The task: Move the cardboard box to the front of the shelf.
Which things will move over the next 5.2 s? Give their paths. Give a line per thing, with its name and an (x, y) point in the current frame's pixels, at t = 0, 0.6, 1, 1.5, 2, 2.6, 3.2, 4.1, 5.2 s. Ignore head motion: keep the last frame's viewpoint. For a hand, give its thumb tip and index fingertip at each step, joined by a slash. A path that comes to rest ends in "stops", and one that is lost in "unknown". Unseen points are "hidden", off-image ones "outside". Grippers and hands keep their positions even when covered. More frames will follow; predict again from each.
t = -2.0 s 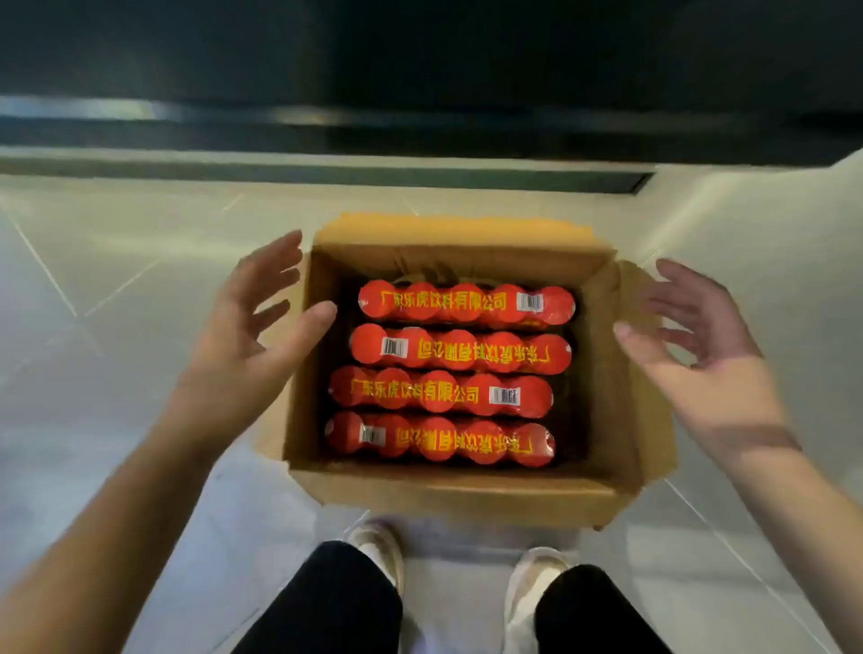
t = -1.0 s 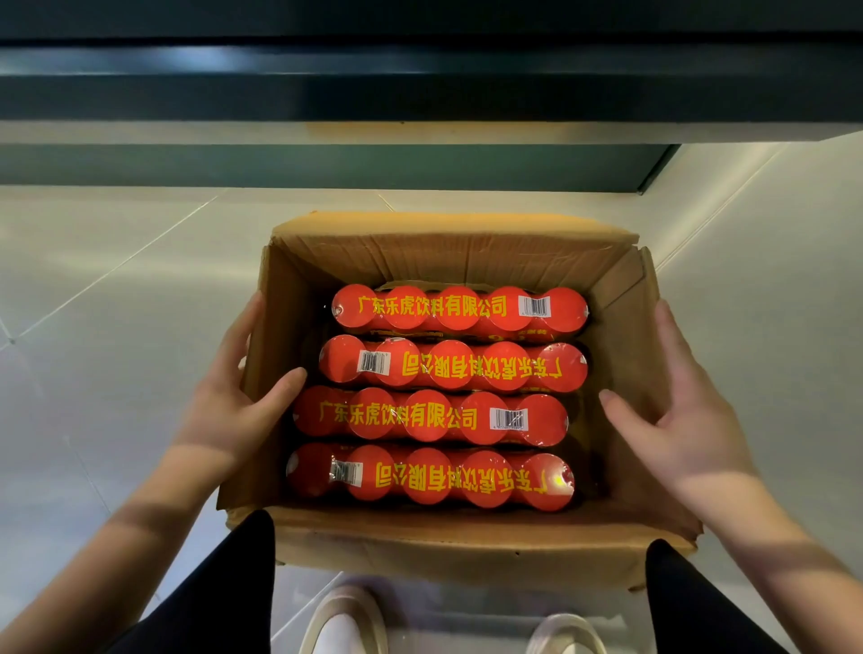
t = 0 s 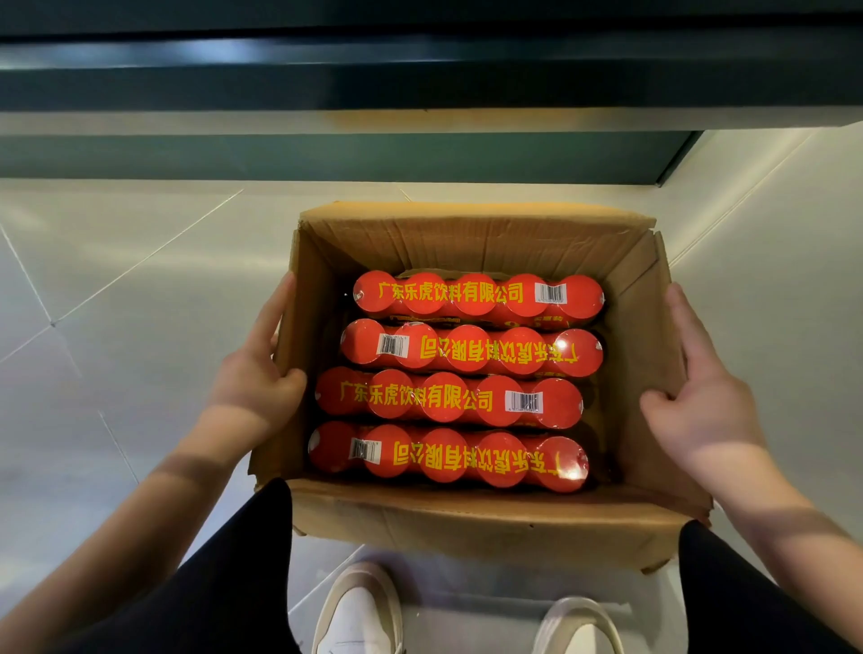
open cardboard box: (479, 384) (471, 388) (472, 395) (527, 386) hidden hidden hidden hidden hidden
red five-can drink pack: (446, 456) (446, 462) (447, 467) (476, 506) hidden hidden hidden hidden hidden
red five-can drink pack: (449, 398) (447, 403) (450, 405) (477, 411) hidden hidden hidden hidden hidden
red five-can drink pack: (471, 349) (470, 353) (473, 354) (507, 338) hidden hidden hidden hidden hidden
left hand: (295, 364)/(293, 270) (283, 366)/(286, 271) (276, 366)/(289, 271) (225, 358)/(233, 197) unknown
right hand: (654, 390)/(676, 284) (675, 393)/(687, 288) (692, 406)/(691, 291) outside/(846, 239) unknown

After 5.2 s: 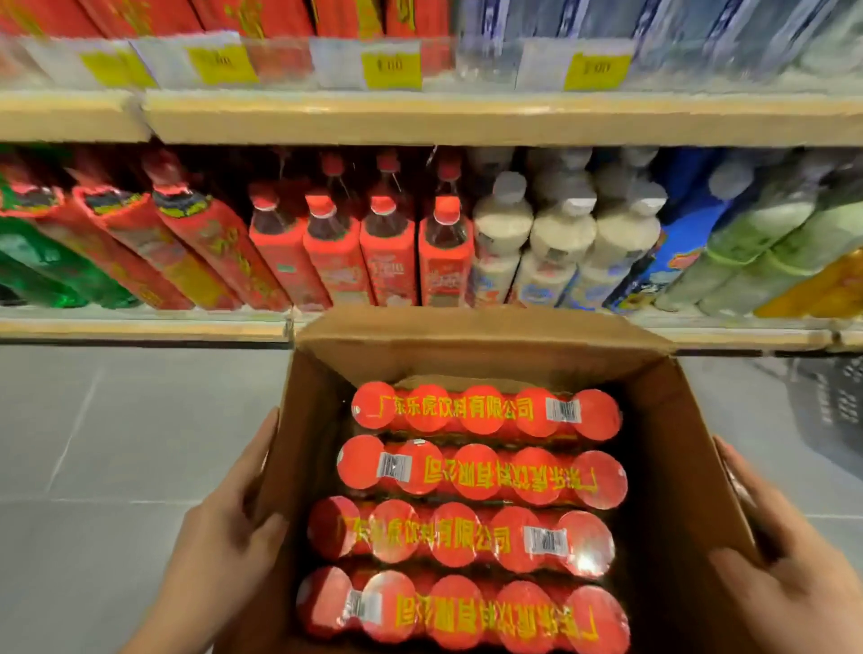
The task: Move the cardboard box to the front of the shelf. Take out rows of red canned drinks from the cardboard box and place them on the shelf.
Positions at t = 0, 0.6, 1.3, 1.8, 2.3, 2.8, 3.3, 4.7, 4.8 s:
open cardboard box: (492, 492) (466, 479) (472, 455) (468, 464) stops
red five-can drink pack: (461, 614) (449, 541) (450, 501) (450, 503) (450, 503) (453, 503) (451, 504) (479, 471) (488, 440)
red five-can drink pack: (460, 537) (447, 498) (452, 458) (453, 471) stops
red five-can drink pack: (480, 472) (462, 456) (461, 423) stops
left hand: (277, 521)/(286, 414) (340, 471)/(339, 409) (354, 432)/(332, 377) (379, 456)/(361, 401) (394, 502)/(393, 461) (382, 501)/(382, 469) (387, 503)/(385, 475) (390, 492)/(386, 441) (384, 472)/(376, 407)
right hand: (689, 568)/(687, 446) (597, 495)/(599, 422) (580, 443)/(594, 385) (559, 453)/(583, 399) (516, 499)/(527, 450) (509, 516)/(512, 473) (507, 524)/(526, 476) (556, 498)/(568, 464) (590, 475)/(595, 431)

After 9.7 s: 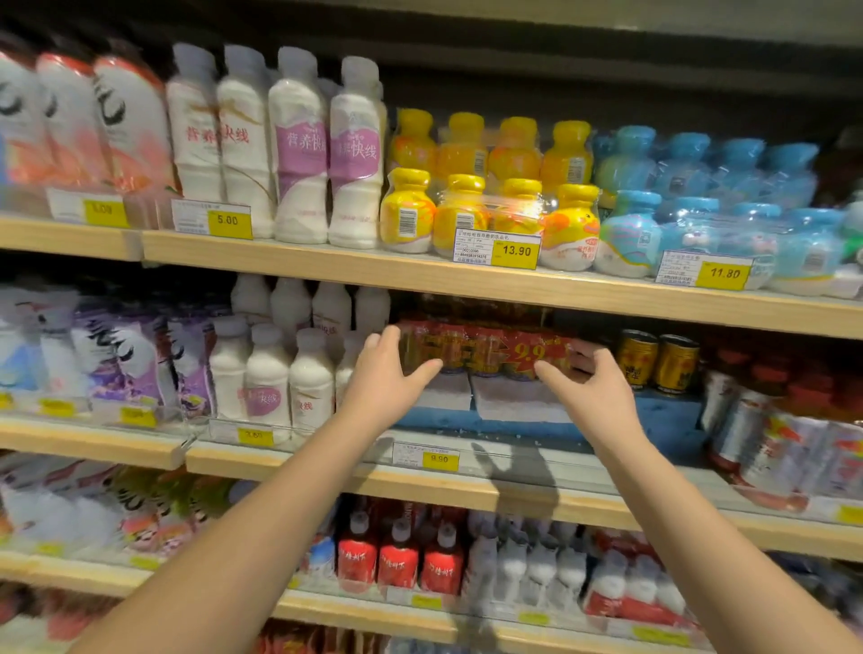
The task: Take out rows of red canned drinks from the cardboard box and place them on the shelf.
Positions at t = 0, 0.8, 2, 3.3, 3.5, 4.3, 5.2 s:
left hand: (439, 359)/(409, 347) (309, 540)/(300, 460) outside outside outside outside outside
right hand: (537, 361)/(571, 345) (420, 589)/(470, 518) outside outside outside outside outside

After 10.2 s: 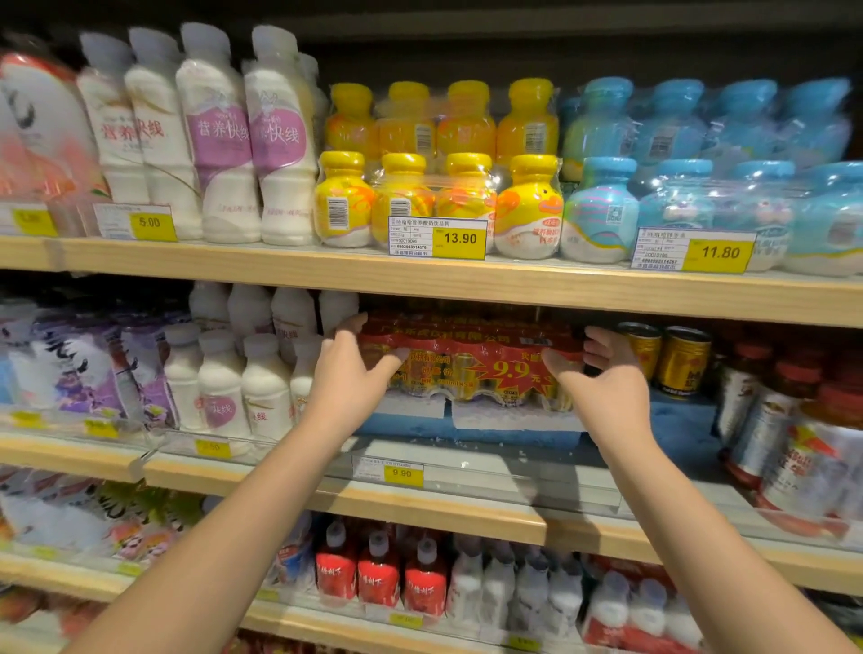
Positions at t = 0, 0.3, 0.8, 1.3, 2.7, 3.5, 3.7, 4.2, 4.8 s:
left hand: (399, 350)/(361, 356) (350, 361)/(317, 313) (166, 510)/(167, 411) outside/(162, 569) outside outside outside outside outside
right hand: (544, 354)/(585, 329) (485, 363)/(536, 327) (268, 550)/(369, 472) outside/(347, 618) outside outside outside outside outside

